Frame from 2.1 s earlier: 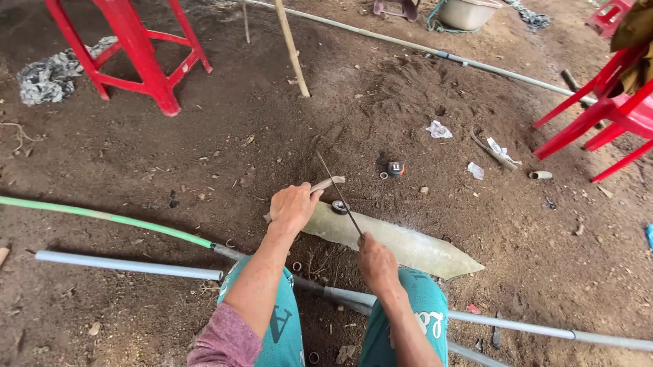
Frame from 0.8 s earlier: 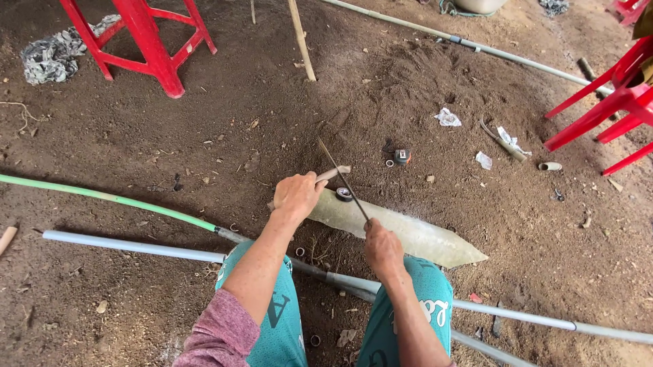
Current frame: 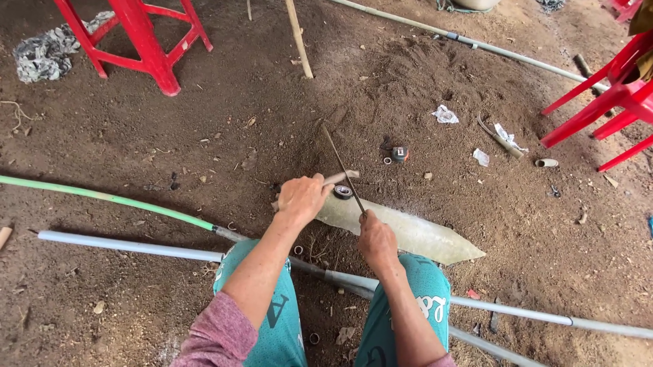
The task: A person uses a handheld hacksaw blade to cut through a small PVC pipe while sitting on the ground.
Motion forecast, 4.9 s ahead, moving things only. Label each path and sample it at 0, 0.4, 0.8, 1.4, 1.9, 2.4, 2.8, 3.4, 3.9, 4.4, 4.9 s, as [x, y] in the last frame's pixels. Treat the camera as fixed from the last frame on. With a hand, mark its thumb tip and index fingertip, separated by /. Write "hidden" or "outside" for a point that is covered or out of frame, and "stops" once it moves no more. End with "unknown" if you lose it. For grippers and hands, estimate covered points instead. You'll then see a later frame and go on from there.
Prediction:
short beige PVC pipe: [331, 180] [328, 176] [332, 179] [322, 172] [315, 171] [327, 177] [326, 176] [320, 173] [322, 173] [328, 178] [331, 180]
left hand: [326, 184]/[317, 190] [323, 182]/[314, 188] [327, 183]/[318, 190] [318, 179]/[309, 185] [312, 175]/[301, 183] [321, 181]/[313, 188] [320, 179]/[313, 186] [315, 177]/[306, 184] [318, 178]/[308, 186] [323, 181]/[314, 188] [327, 184]/[318, 190]

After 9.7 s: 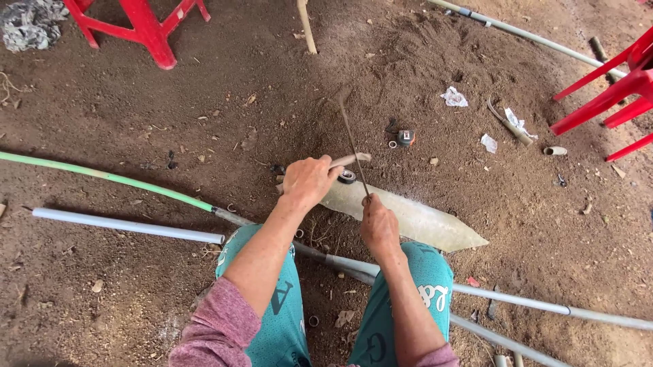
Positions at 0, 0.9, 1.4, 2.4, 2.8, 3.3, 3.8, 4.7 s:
short beige PVC pipe: [340, 162] [337, 159] [345, 169] [343, 168] [342, 170] [349, 175] [344, 170] [340, 167]
left hand: [334, 167]/[325, 173] [335, 162]/[323, 174] [342, 171]/[335, 174] [340, 172]/[330, 179] [338, 173]/[329, 179] [342, 180]/[333, 184] [340, 173]/[331, 180] [335, 174]/[325, 178]

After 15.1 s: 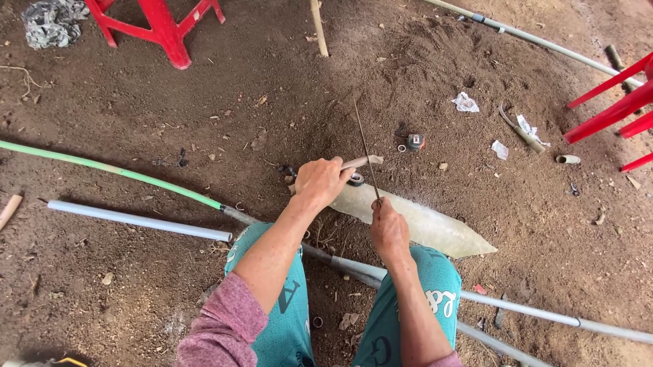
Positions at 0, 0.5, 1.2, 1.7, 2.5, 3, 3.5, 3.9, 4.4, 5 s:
hacksaw blade: [367, 155] [368, 155] [366, 154] [369, 156] [368, 157] [377, 153] [377, 147] [378, 140] [379, 141] [415, 126]
short beige PVC pipe: [350, 164] [351, 163] [349, 163] [351, 163] [352, 165] [363, 171] [364, 163] [365, 160] [367, 159] [362, 150]
left hand: [349, 168]/[335, 175] [347, 168]/[337, 175] [346, 168]/[335, 175] [347, 168]/[337, 175] [347, 169]/[338, 176] [357, 173]/[348, 179] [360, 170]/[349, 175] [364, 167]/[351, 172] [367, 167]/[354, 171] [362, 157]/[353, 165]
right hand: [377, 207]/[373, 211] [380, 206]/[374, 211] [377, 207]/[373, 211] [378, 206]/[373, 211] [380, 206]/[374, 212] [387, 202]/[383, 206] [391, 197]/[388, 201] [393, 196]/[391, 198] [394, 193]/[392, 199] [414, 190]/[410, 195]

